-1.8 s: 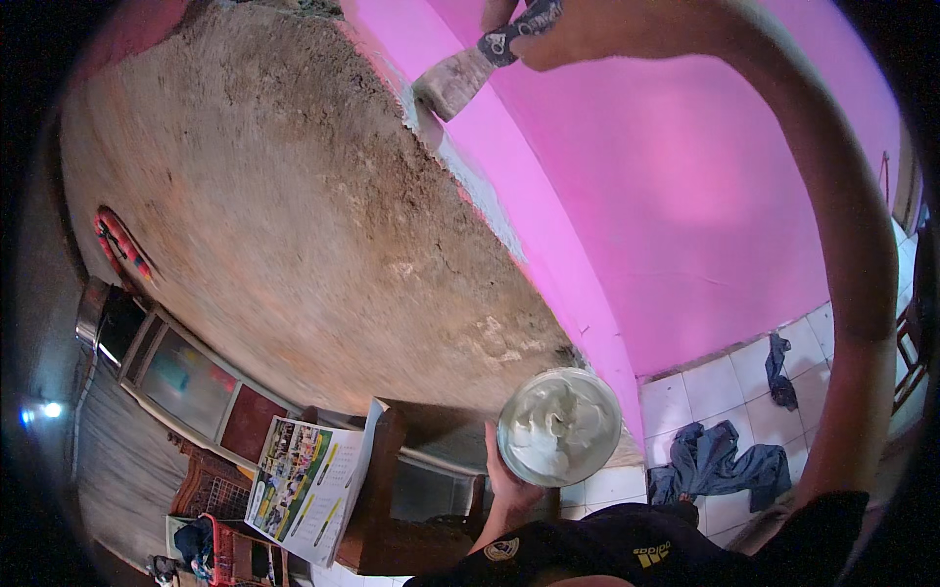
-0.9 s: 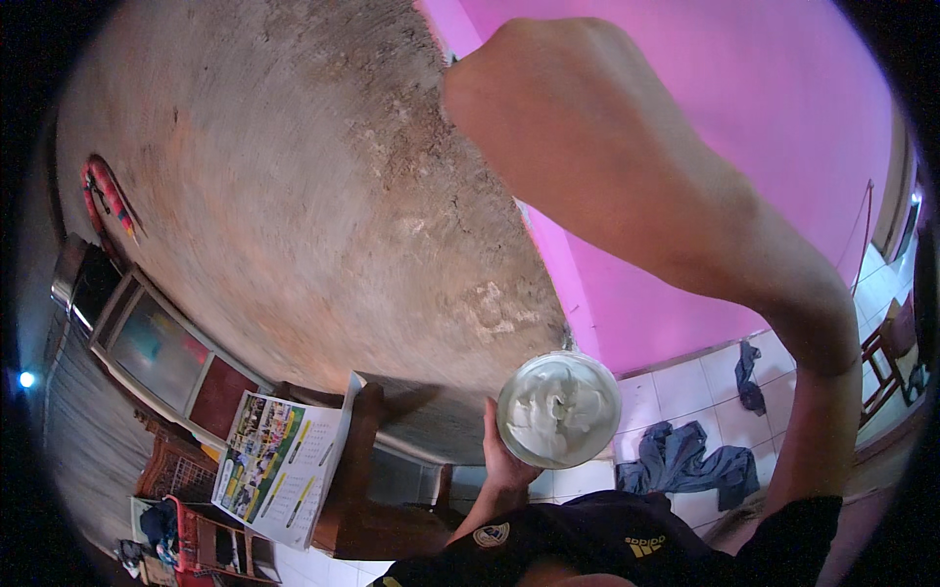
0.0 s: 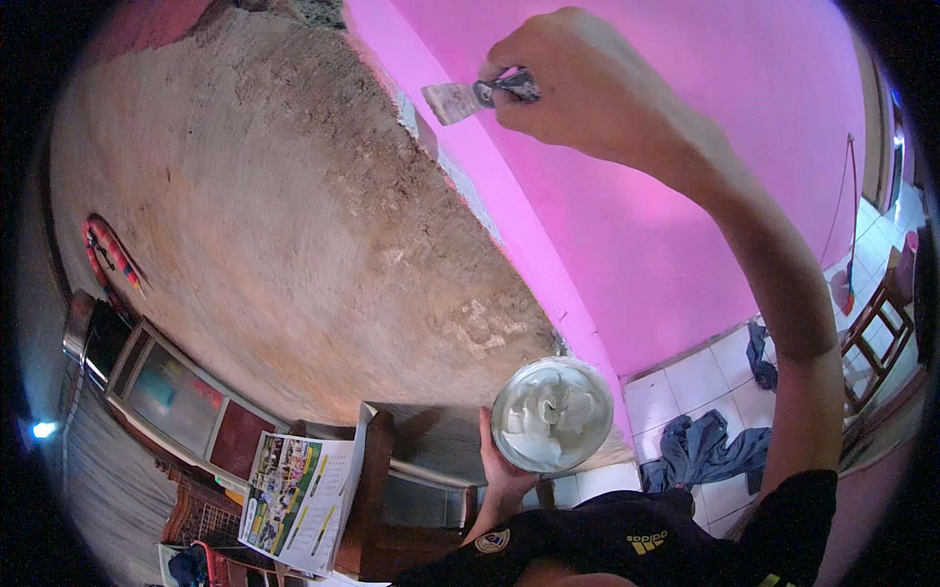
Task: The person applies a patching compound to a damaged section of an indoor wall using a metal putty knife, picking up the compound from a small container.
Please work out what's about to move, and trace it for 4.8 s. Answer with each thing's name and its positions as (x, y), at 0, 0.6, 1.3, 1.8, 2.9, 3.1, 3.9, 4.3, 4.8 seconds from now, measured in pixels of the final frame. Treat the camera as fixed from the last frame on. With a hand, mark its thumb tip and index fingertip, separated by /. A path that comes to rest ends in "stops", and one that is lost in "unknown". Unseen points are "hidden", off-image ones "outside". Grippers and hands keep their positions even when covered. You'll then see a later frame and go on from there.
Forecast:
metal putty knife with dark handle: (476, 95) (424, 129) (554, 87) (473, 68) (475, 97) (477, 118) (509, 136) (531, 99) (504, 163)
small round tub of patching compound: (552, 415) (552, 418) (550, 415) (543, 417) (596, 404) (596, 404) (594, 404) (574, 394) (537, 419)
left hand: (481, 411)/(523, 393) (481, 418)/(525, 397) (479, 423)/(522, 396) (489, 463)/(505, 415) (553, 458)/(562, 404) (553, 456)/(564, 401) (553, 457)/(558, 404) (509, 425)/(542, 386) (466, 419)/(512, 398)
right hand: (525, 89)/(535, 87) (474, 174)/(470, 164) (624, 130)/(594, 91) (522, 86)/(499, 66) (521, 115)/(496, 97) (529, 146)/(504, 122) (549, 161)/(526, 137) (578, 113)/(554, 94) (548, 218)/(528, 169)

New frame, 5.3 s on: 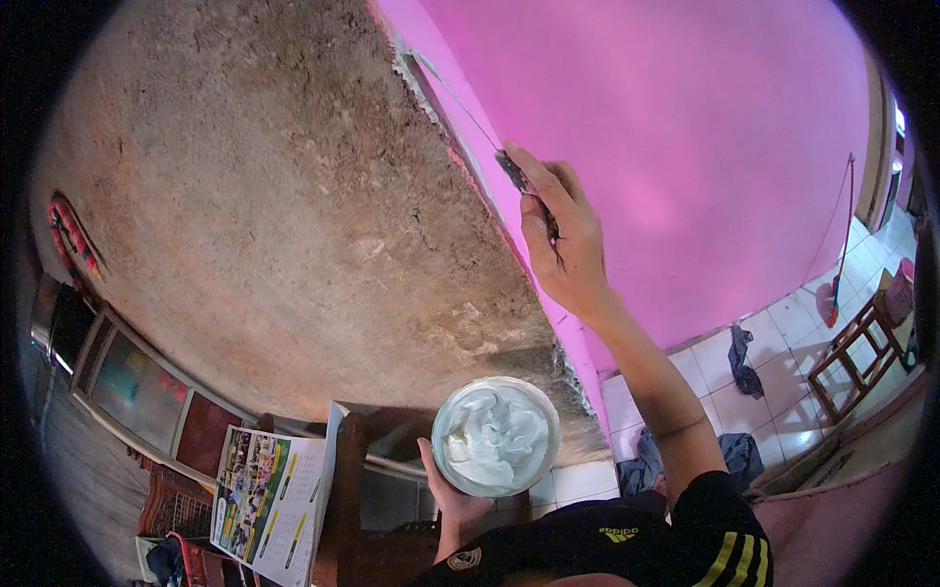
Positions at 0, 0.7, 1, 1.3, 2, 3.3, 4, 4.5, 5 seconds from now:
metal putty knife with dark handle: (489, 141) (477, 158) (469, 167) (467, 181) (519, 123) (503, 186) (513, 167) (520, 182) (581, 211)
small round tub of patching compound: (496, 436) (502, 429) (501, 427) (505, 424) (512, 426) (510, 428) (520, 428) (520, 436) (499, 438)
left hand: (417, 442)/(462, 417) (427, 433)/(464, 412) (429, 429)/(470, 408) (429, 424)/(473, 403) (439, 428)/(483, 405) (438, 430)/(481, 407) (447, 427)/(494, 406) (447, 434)/(495, 412) (428, 449)/(460, 416)
right hand: (534, 209)/(518, 148) (517, 215)/(492, 157) (509, 221)/(484, 165) (507, 229)/(486, 177) (574, 182)/(547, 128) (551, 249)/(530, 203) (568, 242)/(531, 191) (569, 255)/(539, 202) (612, 257)/(603, 221)

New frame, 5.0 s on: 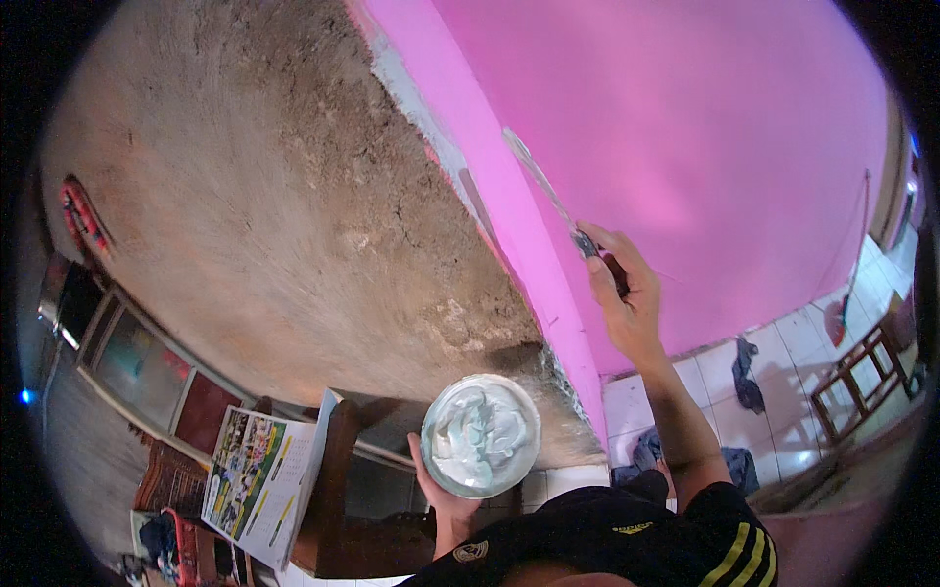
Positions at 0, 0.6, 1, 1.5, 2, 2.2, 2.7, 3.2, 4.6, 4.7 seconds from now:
metal putty knife with dark handle: (566, 217) (389, 147) (381, 170) (382, 174) (404, 215) (436, 242) (396, 168) (400, 185) (391, 131) (390, 130)
small round tub of patching compound: (480, 436) (485, 457) (490, 474) (489, 463) (490, 454) (492, 450) (491, 454) (491, 452) stops
left hand: (410, 441)/(445, 411) (440, 502)/(450, 457) (450, 522)/(453, 478) (447, 511)/(454, 467) (446, 499)/(454, 457) (447, 496)/(459, 454) (448, 501)/(454, 458) (449, 499)/(455, 454) (456, 494)/(460, 452) (456, 494)/(461, 452)
right hand: (595, 265)/(587, 229) (430, 186)/(412, 155) (419, 207)/(398, 176) (418, 214)/(397, 185) (444, 252)/(419, 225) (473, 271)/(450, 245) (434, 208)/(413, 177) (436, 220)/(417, 193) (430, 169)/(409, 141) (429, 169)/(409, 140)

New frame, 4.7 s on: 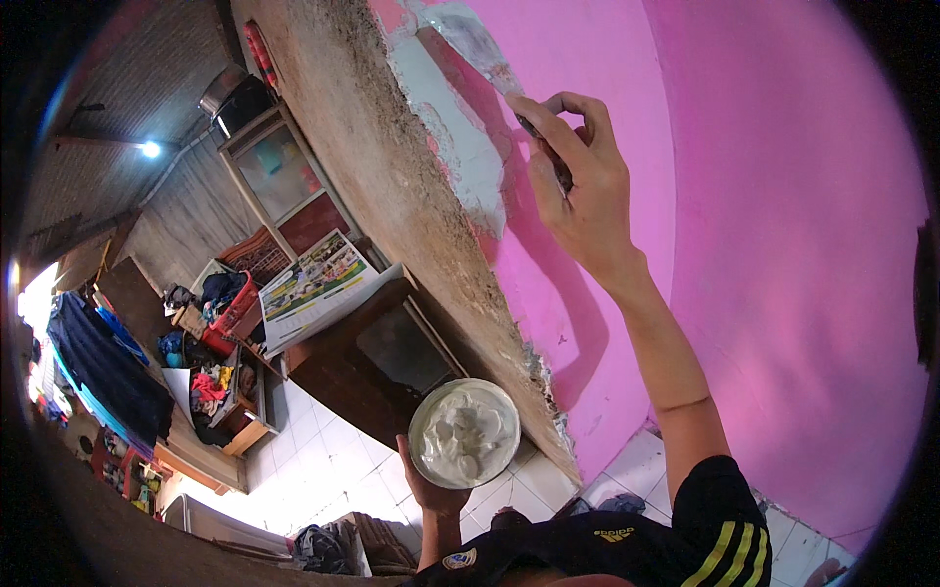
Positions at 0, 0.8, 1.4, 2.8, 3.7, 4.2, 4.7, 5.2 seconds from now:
metal putty knife with dark handle: (504, 82) (507, 88) (493, 91) (520, 219) (499, 203) (542, 252) (534, 261) (536, 212)
small round tub of patching compound: (464, 433) (466, 435) (467, 436) (476, 435) (480, 431) (488, 427) (483, 427) (492, 425)
left hand: (400, 439)/(437, 412) (401, 443)/(439, 415) (406, 442)/(442, 415) (412, 437)/(454, 411) (417, 434)/(457, 408) (424, 426)/(468, 401) (422, 428)/(464, 403) (426, 426)/(471, 401)
right hand: (542, 152)/(522, 106) (537, 158)/(521, 112) (533, 157)/(511, 115) (542, 275)/(528, 241) (523, 259)/(509, 225) (559, 305)/(552, 273) (548, 306)/(542, 277) (558, 268)/(547, 231)

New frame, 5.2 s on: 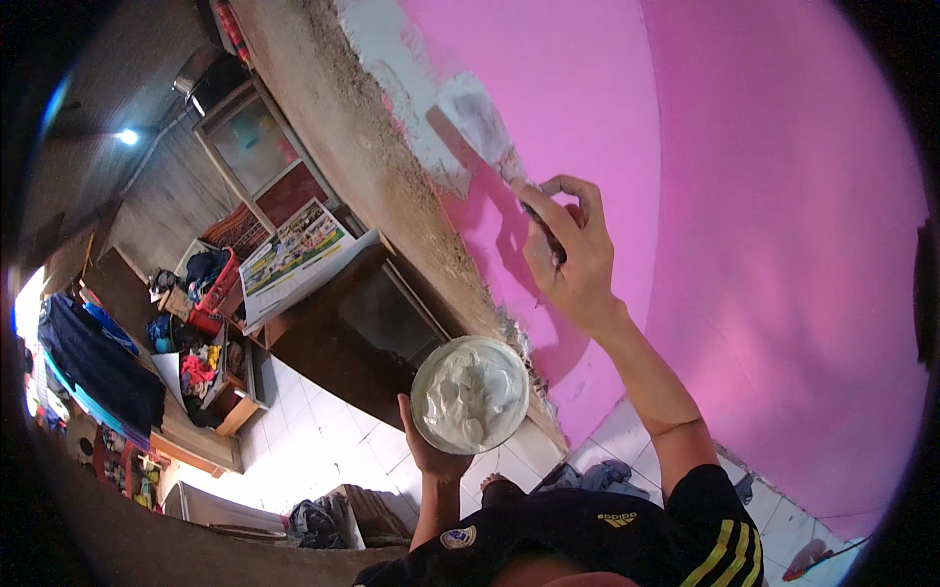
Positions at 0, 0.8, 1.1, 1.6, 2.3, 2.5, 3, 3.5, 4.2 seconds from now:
metal putty knife with dark handle: (508, 167) (519, 243) (467, 155) (508, 184) (504, 179) (502, 226) (493, 168) (500, 251) (518, 178)
left hand: (402, 397)/(447, 369) (400, 396)/(446, 371) (399, 400)/(442, 375) (398, 400)/(442, 374) (400, 382)/(446, 363) (395, 376)/(442, 358) (397, 381)/(442, 362) (387, 390)/(436, 367) (386, 400)/(429, 369)
right hand: (533, 226)/(520, 187) (538, 290)/(527, 257) (496, 217)/(482, 177) (527, 250)/(518, 207) (512, 246)/(506, 196) (509, 289)/(506, 243) (510, 239)/(505, 190) (520, 307)/(511, 267) (543, 247)/(531, 203)

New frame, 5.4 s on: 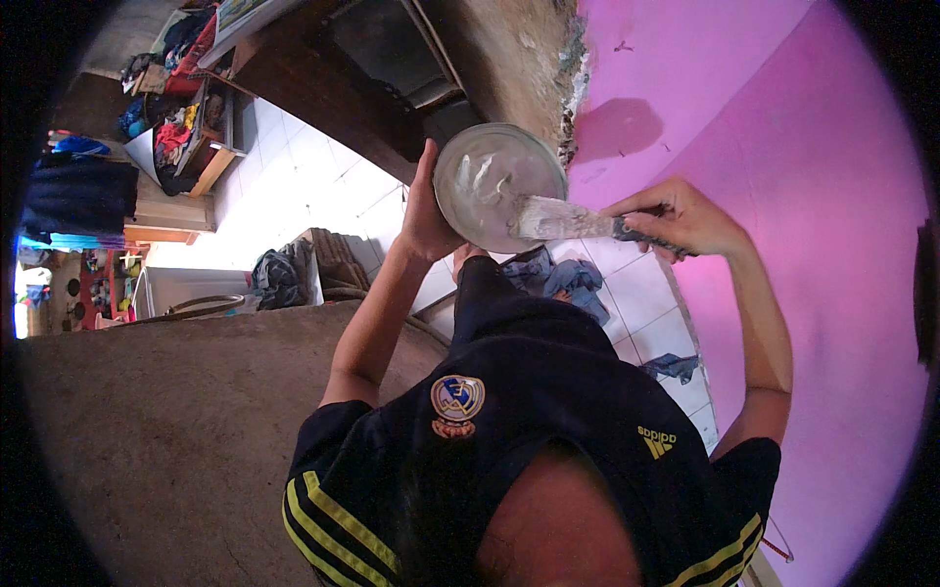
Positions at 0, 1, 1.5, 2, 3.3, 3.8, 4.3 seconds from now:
metal putty knife with dark handle: (595, 225) (697, 22) outside outside hidden outside outside
small round tub of patching compound: (499, 188) (461, 81) (478, 72) (477, 67) hidden (467, 74) (468, 78)
left hand: (428, 141)/(494, 145) (350, 114)/(417, 57) (364, 79)/(446, 35) (367, 73)/(447, 34) unknown
right hand: (631, 223)/(609, 214) (713, 96)/(712, 34) outside outside unknown

